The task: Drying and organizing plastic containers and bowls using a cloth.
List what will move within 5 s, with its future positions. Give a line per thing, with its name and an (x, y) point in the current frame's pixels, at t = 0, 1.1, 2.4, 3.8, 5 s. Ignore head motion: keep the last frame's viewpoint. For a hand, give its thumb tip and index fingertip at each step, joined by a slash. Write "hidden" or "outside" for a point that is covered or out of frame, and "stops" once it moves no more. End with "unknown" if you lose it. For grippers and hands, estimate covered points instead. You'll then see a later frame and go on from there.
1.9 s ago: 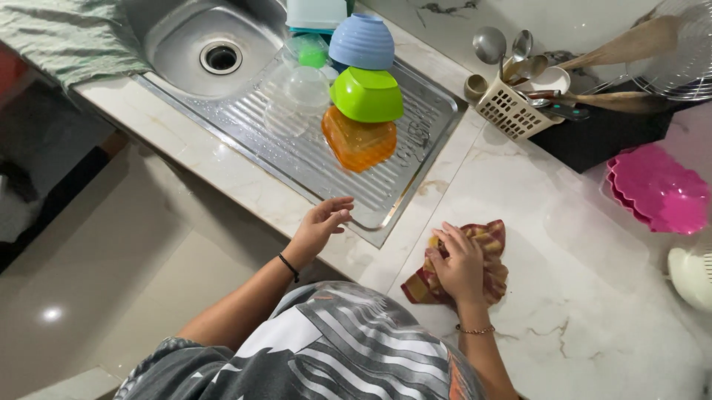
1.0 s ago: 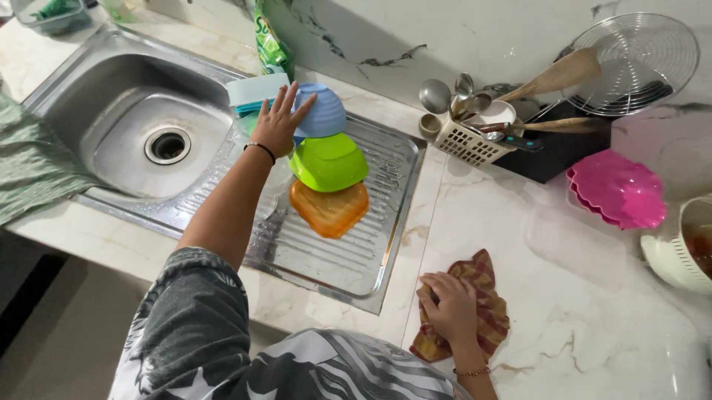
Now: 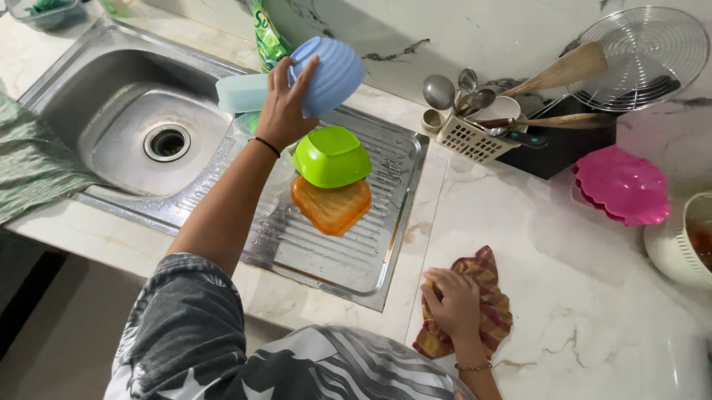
light blue ribbed plastic bowl: (327, 77) (384, 279) (384, 282) (425, 299) (495, 310)
red and yellow plaid cloth: (472, 304) (416, 296) (412, 302) (469, 334) (451, 309)
left hand: (311, 122)/(316, 59) (373, 260)/(372, 237) (373, 273)/(370, 239) (399, 280)/(393, 239) (444, 284)/(436, 249)
right hand: (422, 286)/(426, 277) (439, 303)/(457, 268) (371, 301)/(381, 270) (547, 368)/(547, 351) (421, 354)/(417, 297)

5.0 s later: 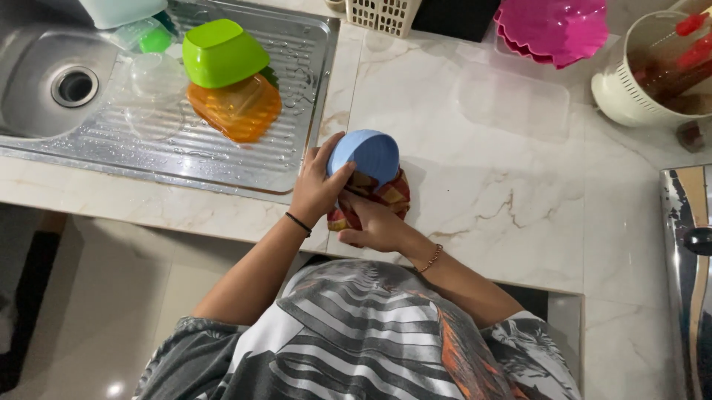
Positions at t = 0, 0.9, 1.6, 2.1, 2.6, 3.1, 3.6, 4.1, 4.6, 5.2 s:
light blue ribbed plastic bowl: (364, 159) (354, 165) (356, 168) (354, 168) (355, 170) (350, 173) (357, 168) (352, 173) stops
red and yellow plaid cloth: (376, 197) (377, 199) (379, 202) (374, 201) (379, 201) (372, 203) (379, 202) (372, 211) stops
left hand: (352, 166)/(340, 134) (348, 166)/(349, 132) (367, 194)/(352, 138) (356, 170)/(353, 134) (368, 190)/(355, 139) (353, 170)/(352, 138) (370, 190)/(361, 140) (354, 171)/(351, 138) (352, 173)/(349, 140) (349, 174)/(348, 139)
right hand: (335, 237)/(333, 189) (341, 223)/(346, 184) (338, 219)/(345, 202) (337, 235)/(335, 204) (338, 222)/(341, 205) (340, 242)/(336, 215) (340, 218)/(343, 206) (350, 206)/(337, 202) (347, 199)/(344, 181) (348, 197)/(344, 184)

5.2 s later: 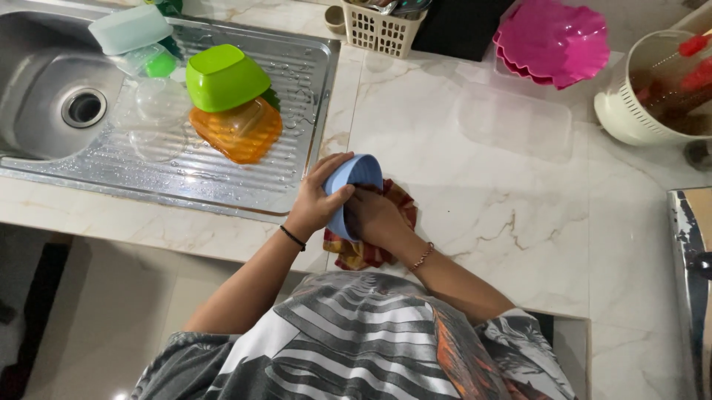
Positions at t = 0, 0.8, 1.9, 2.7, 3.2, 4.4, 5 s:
light blue ribbed plastic bowl: (354, 190) (351, 187) (356, 190) (355, 194) (355, 194) (380, 190) (372, 216)
red and yellow plaid cloth: (374, 229) (360, 229) (371, 231) (371, 233) (371, 236) (414, 218) (378, 218)
left hand: (350, 190)/(349, 155) (355, 193)/(348, 156) (363, 190)/(355, 154) (365, 197)/(357, 160) (362, 196)/(353, 159) (361, 173)/(354, 188) (357, 194)/(366, 189)
right hand: (350, 211)/(346, 197) (350, 196)/(344, 181) (346, 213)/(342, 195) (357, 185)/(352, 175) (354, 217)/(346, 204) (469, 191)/(468, 174) (344, 219)/(346, 195)

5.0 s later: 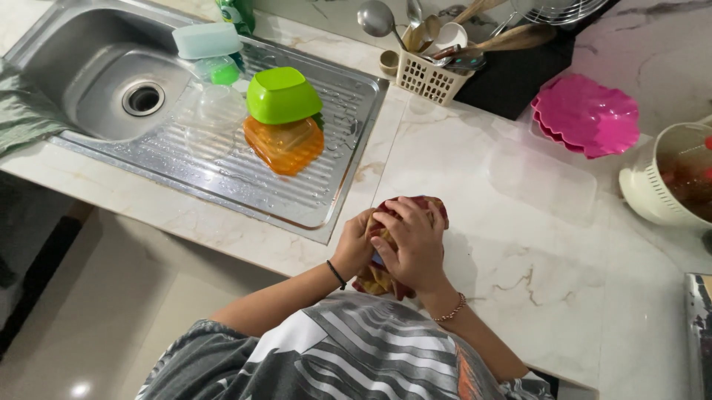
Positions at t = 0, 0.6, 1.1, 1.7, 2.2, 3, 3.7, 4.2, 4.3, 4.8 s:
light blue ribbed plastic bowl: (392, 242) (393, 236) (390, 241) (384, 249) (388, 244) (386, 253) stops
red and yellow plaid cloth: (403, 244) (412, 257) (406, 262) (395, 259) (406, 263) (389, 248) (406, 266) (406, 272) (406, 275) (388, 252)
left hand: (382, 219)/(390, 217) (372, 219)/(367, 236) (372, 225)/(376, 228) (374, 231)/(374, 237) (360, 234)/(359, 245) (385, 248)/(385, 243) (376, 245)/(361, 253) (367, 246)/(355, 257) (366, 245)/(354, 256) (379, 246)/(381, 244)
right hand: (371, 239)/(377, 217) (416, 202)/(410, 195) (419, 206)/(411, 200) (376, 220)/(384, 215) (414, 195)/(406, 209) (382, 231)/(398, 237) (426, 210)/(412, 219) (418, 208)/(405, 216) (425, 206)/(411, 219) (378, 229)/(393, 235)

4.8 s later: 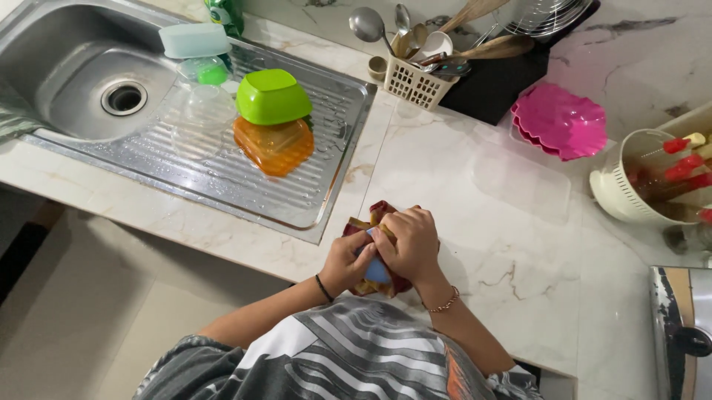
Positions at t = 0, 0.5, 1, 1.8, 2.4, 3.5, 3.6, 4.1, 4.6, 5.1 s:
light blue ribbed plastic bowl: (380, 256) (375, 248) (369, 217) (373, 223) (373, 242) (367, 229) (364, 225) (361, 211) (356, 216) (358, 221)
red and yellow plaid cloth: (385, 251) (396, 260) (378, 265) (397, 261) (398, 258) (387, 261) (388, 256) (393, 238) (388, 255) (384, 242)
left hand: (374, 246)/(375, 244) (362, 240)/(352, 246) (326, 192)/(339, 199) (354, 208)/(347, 222) (349, 232)/(341, 247) (334, 210)/(332, 229) (331, 206)/(331, 227) (330, 202)/(338, 215) (323, 198)/(338, 208) (334, 206)/(343, 210)
right hand: (375, 229)/(390, 234) (402, 202)/(394, 216) (423, 193)/(406, 188) (437, 230)/(436, 205) (395, 202)/(391, 208) (402, 198)/(390, 205) (401, 195)/(388, 193) (336, 244)/(333, 224) (380, 216)/(387, 188) (331, 230)/(334, 204)

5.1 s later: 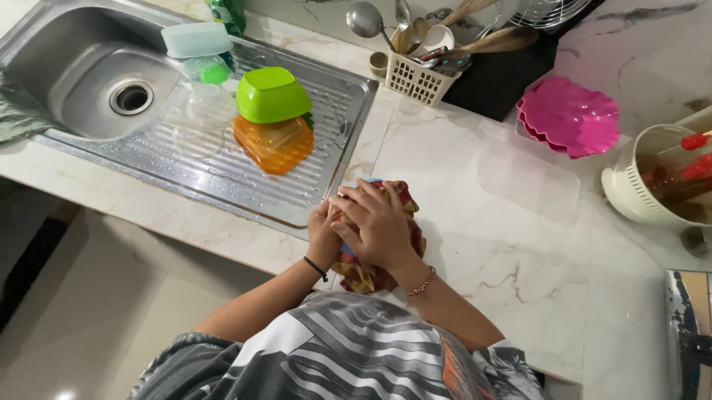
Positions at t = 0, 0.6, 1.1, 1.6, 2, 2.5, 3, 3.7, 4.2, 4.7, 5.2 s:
light blue ribbed plastic bowl: (360, 217) (362, 212) (360, 236) (363, 204) (360, 212) (349, 210) (371, 212) (593, 141) (591, 108) (582, 113) (575, 111)
red and yellow plaid cloth: (382, 237) (382, 258) (387, 242) (394, 254) (388, 249) (382, 252) (377, 256) stops
left hand: (337, 201)/(346, 205) (322, 195)/(337, 202) (340, 212)/(336, 229) (314, 194)/(336, 193) (330, 201)/(341, 215) (308, 192)/(322, 199) (343, 207)/(333, 184) (384, 271)/(399, 250) (384, 273)/(401, 255) (396, 270)/(412, 255) (377, 233)/(387, 210)
right hand: (332, 225)/(335, 199) (395, 221)/(405, 199) (353, 203)/(351, 182) (362, 247)/(381, 213) (376, 203)/(376, 181) (384, 194)/(379, 180) (407, 235)/(403, 217) (553, 192)/(560, 187) (562, 142)/(570, 132) (574, 148)/(584, 138) (383, 265)/(389, 232)

